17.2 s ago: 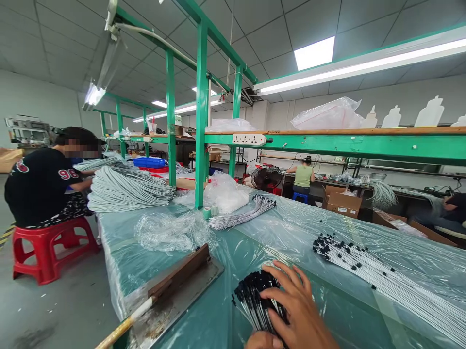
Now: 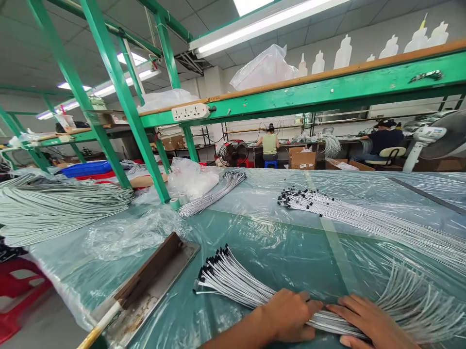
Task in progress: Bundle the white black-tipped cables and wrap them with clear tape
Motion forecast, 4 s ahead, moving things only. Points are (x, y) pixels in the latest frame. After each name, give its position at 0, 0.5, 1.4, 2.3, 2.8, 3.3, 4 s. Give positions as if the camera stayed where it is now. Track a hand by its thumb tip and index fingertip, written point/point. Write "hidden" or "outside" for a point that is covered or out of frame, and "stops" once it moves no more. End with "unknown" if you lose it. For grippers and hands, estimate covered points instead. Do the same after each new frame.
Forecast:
bundle of white black-tipped cables: (320, 318) (327, 307) (314, 308) (314, 308) (314, 308) (315, 315) (311, 314)
roll of clear tape: outside outside outside (401, 326) (378, 312) (397, 299) (340, 297)
left hand: (320, 336)/(323, 305) (319, 339)/(317, 295) (350, 294)/(350, 281) (347, 279)/(344, 288) (331, 276)/(331, 282) outside/(320, 289) (312, 334)/(310, 303)
right hand: (346, 338)/(328, 309) (345, 347)/(326, 296) outside unknown

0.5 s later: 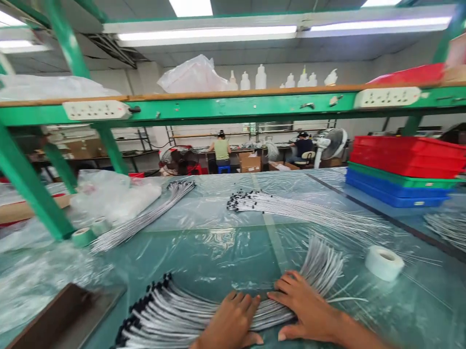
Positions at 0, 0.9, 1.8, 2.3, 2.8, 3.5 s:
bundle of white black-tipped cables: (258, 314) (247, 322) (247, 322) (247, 322) (251, 327) (253, 325)
roll of clear tape: (384, 263) (362, 253) (307, 304) (297, 297) (306, 280) (273, 296)
left hand: (264, 346)/(262, 298) (281, 288)/(282, 275) (276, 276)/(276, 284) (267, 277)/(268, 282) outside/(262, 292) (258, 344)/(257, 310)
right hand: (281, 343)/(267, 297) (369, 263)/(361, 251) unknown

